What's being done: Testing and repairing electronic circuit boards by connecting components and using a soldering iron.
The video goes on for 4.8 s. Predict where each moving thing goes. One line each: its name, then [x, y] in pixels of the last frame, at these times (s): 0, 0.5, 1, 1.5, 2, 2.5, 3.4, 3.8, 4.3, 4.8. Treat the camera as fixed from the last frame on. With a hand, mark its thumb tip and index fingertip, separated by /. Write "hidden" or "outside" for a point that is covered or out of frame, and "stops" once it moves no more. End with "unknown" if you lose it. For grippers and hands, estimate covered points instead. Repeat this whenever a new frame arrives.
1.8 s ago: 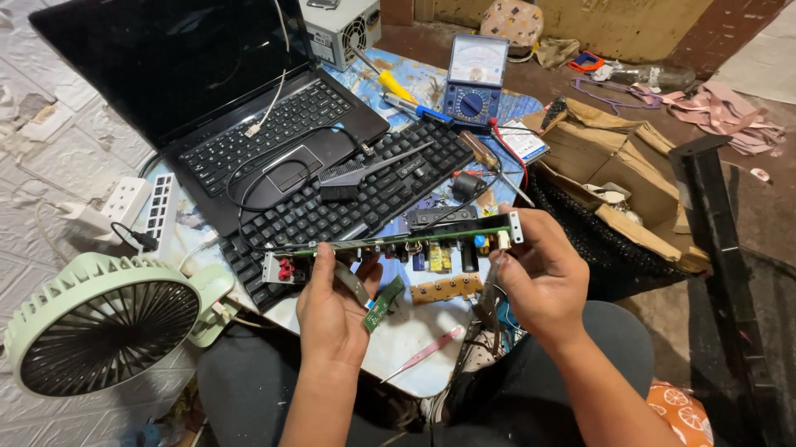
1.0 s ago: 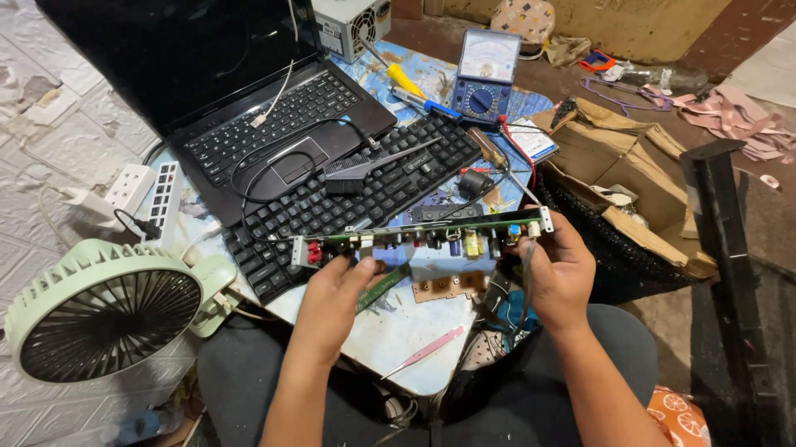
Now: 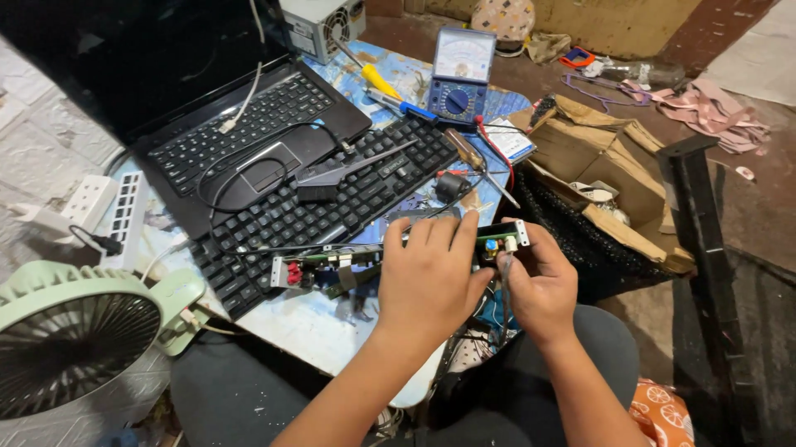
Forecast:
long green circuit board on metal bracket: [377, 257] [377, 260] [375, 264] [369, 242] [371, 239] [372, 240] [384, 243] [381, 241] [400, 240] [401, 240]
left hand: [493, 269]/[471, 212] [489, 259]/[481, 222] [493, 255]/[479, 224] [483, 224]/[461, 179] [480, 224]/[458, 155] [474, 233]/[453, 165] [460, 233]/[457, 166] [463, 231]/[460, 168] [461, 239]/[458, 156] [455, 229]/[447, 193]
right hand: [503, 253]/[509, 225] [499, 253]/[504, 225] [504, 255]/[501, 224] [488, 236]/[507, 190] [477, 217]/[485, 204] [480, 215]/[487, 209] [486, 212]/[489, 209] [494, 213]/[502, 195] [473, 221]/[496, 183] [466, 221]/[490, 183]

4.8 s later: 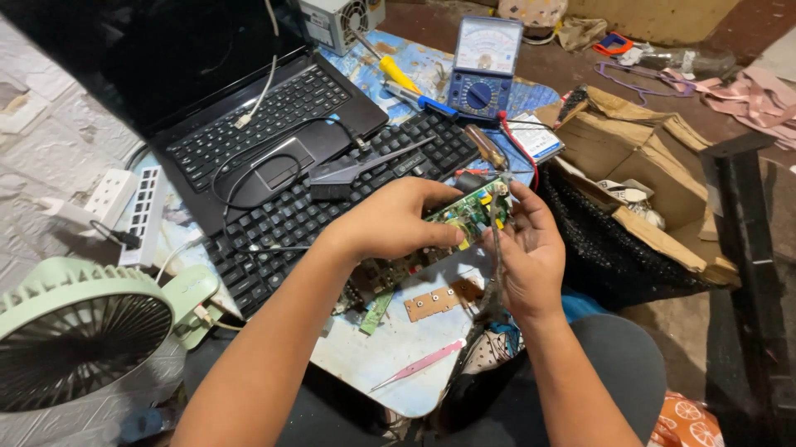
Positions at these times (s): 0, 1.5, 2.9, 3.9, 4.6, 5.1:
long green circuit board on metal bracket: [417, 246] [425, 234] [373, 311] [369, 356] [392, 394] [375, 385]
left hand: [474, 239]/[468, 198] [403, 246]/[410, 223] [282, 388]/[265, 376] [340, 352]/[376, 342] [399, 372]/[425, 368] [387, 374]/[411, 345]
right hand: [487, 228]/[515, 187] [577, 215]/[540, 212] [458, 369]/[460, 330] [467, 437]/[461, 398] [411, 336]/[415, 328] [395, 367]/[398, 335]

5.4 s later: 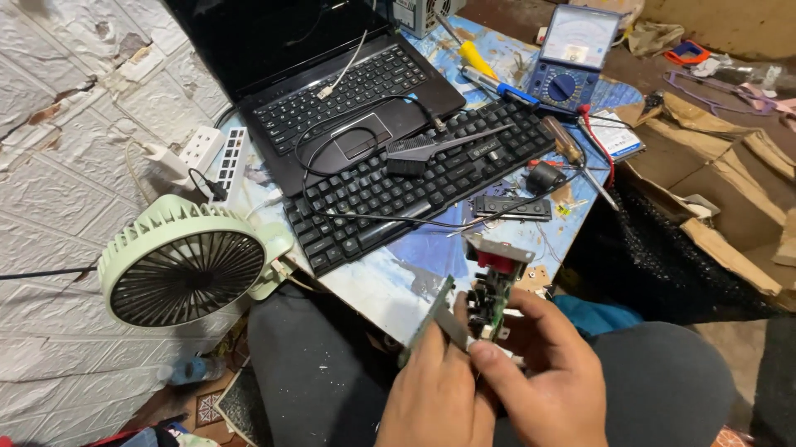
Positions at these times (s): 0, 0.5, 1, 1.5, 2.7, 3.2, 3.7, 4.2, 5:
long green circuit board on metal bracket: [485, 325] [480, 328] [452, 340] [429, 356] [335, 362] [374, 349] [411, 346] [416, 344] [418, 338]
black plastic button panel: [511, 207] [511, 207] [511, 207] [511, 207] [499, 203] [508, 217] [510, 216] stops
left hand: [488, 372]/[465, 289] [512, 377]/[448, 292] [489, 409]/[478, 371] [378, 318]/[378, 285] [320, 312]/[337, 304] [362, 299]/[385, 298] [405, 296]/[414, 296] [411, 299]/[421, 300] [413, 294]/[424, 305]
right hand: [481, 344]/[504, 299] [507, 311]/[513, 291] [495, 297]/[495, 279] [460, 302]/[459, 281] [505, 239]/[501, 212] [512, 231]/[507, 209] [504, 223]/[507, 201] [511, 237]/[508, 210] [517, 207]/[495, 193]

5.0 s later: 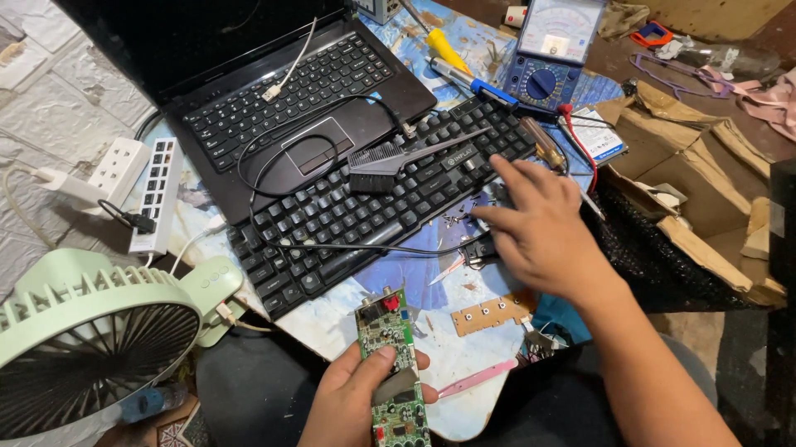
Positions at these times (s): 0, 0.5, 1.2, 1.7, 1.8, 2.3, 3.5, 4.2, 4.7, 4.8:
long green circuit board on metal bracket: [396, 391] [397, 380] [399, 359] stops
left hand: [386, 340]/[400, 347] [384, 338]/[402, 337] [388, 316]/[406, 316] [387, 315]/[409, 317] [387, 317]/[409, 320] [387, 317]/[415, 324] [385, 317]/[401, 317] [388, 317]/[404, 316] [385, 314]/[399, 310] [385, 315]/[398, 310]
right hand: [499, 229]/[474, 212] [526, 212]/[504, 196] [542, 203]/[535, 194] [528, 213]/[515, 207] [531, 214]/[517, 209] [528, 218]/[512, 217] [523, 216]/[504, 209] [487, 221]/[466, 203] [497, 215]/[479, 200] [505, 212]/[492, 197]

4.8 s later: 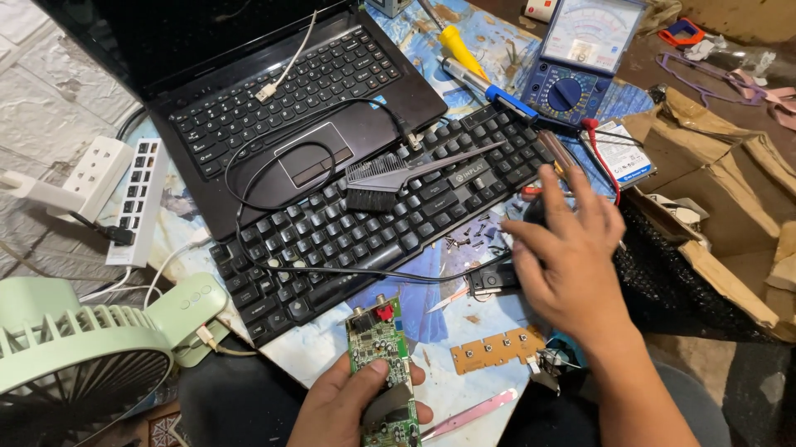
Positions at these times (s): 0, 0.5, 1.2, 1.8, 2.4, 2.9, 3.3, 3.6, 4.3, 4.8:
long green circuit board on metal bracket: [387, 402] [387, 400] [365, 404] outside [296, 429] [323, 407] [355, 402] [360, 400] [379, 407] [403, 411]
black plastic button panel: [495, 279] [495, 279] [519, 281] [505, 295] [435, 352] stops
round black plug with cable: [536, 212] [536, 212] [536, 212] [536, 212] [536, 212] [597, 192] [584, 204] [575, 197] stops
left hand: [379, 355]/[394, 345] [375, 357]/[402, 359] [347, 356]/[384, 359] [293, 390]/[347, 383] [296, 390]/[347, 382] [301, 373]/[351, 370] [344, 361]/[386, 359] [357, 361]/[391, 357] [369, 367]/[393, 364] [395, 355]/[392, 335]
right hand: [519, 245]/[505, 226] [593, 232]/[581, 218] [537, 303]/[537, 277] [535, 303]/[535, 273] [525, 271]/[531, 238] [586, 210]/[596, 179] [580, 230]/[585, 207] [582, 246]/[583, 229] [531, 270]/[529, 266] [426, 378]/[410, 363]

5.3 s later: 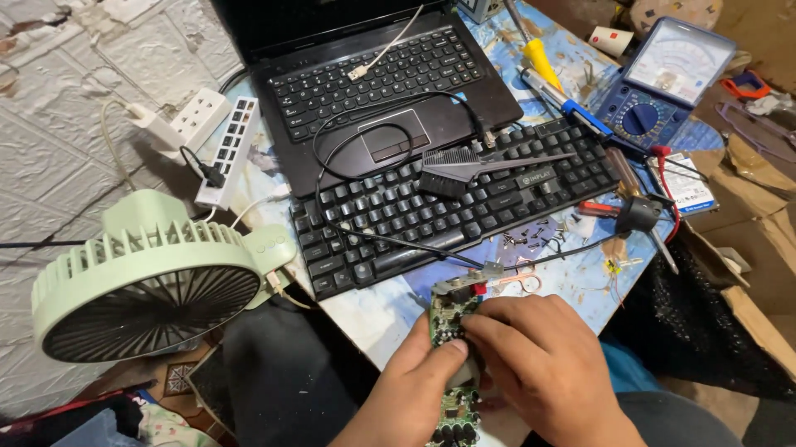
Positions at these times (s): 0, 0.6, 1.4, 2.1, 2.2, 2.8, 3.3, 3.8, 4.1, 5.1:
long green circuit board on metal bracket: [458, 379] [447, 381] [417, 376] stops
screwdriver with amber handle: [634, 192] [634, 192] [634, 192] [634, 192] [638, 194] [677, 178] [788, 214] [680, 289] [652, 284] [644, 287]
left hand: [457, 338]/[469, 304] [443, 335]/[459, 321] [410, 326]/[372, 329] [406, 326]/[366, 327] [407, 326]/[367, 327] [409, 329]/[396, 311] [408, 327]/[368, 326] [410, 324]/[369, 325] [411, 328]/[399, 315] [412, 332]/[426, 321]
right hand: [479, 338]/[468, 321] [546, 326]/[543, 313] [647, 283]/[643, 272] [671, 251]/[681, 239] [648, 246]/[663, 226] [729, 220]/[707, 180] [775, 234]/[751, 237] [650, 289]/[727, 249] [625, 294]/[743, 256] [623, 287]/[720, 263]

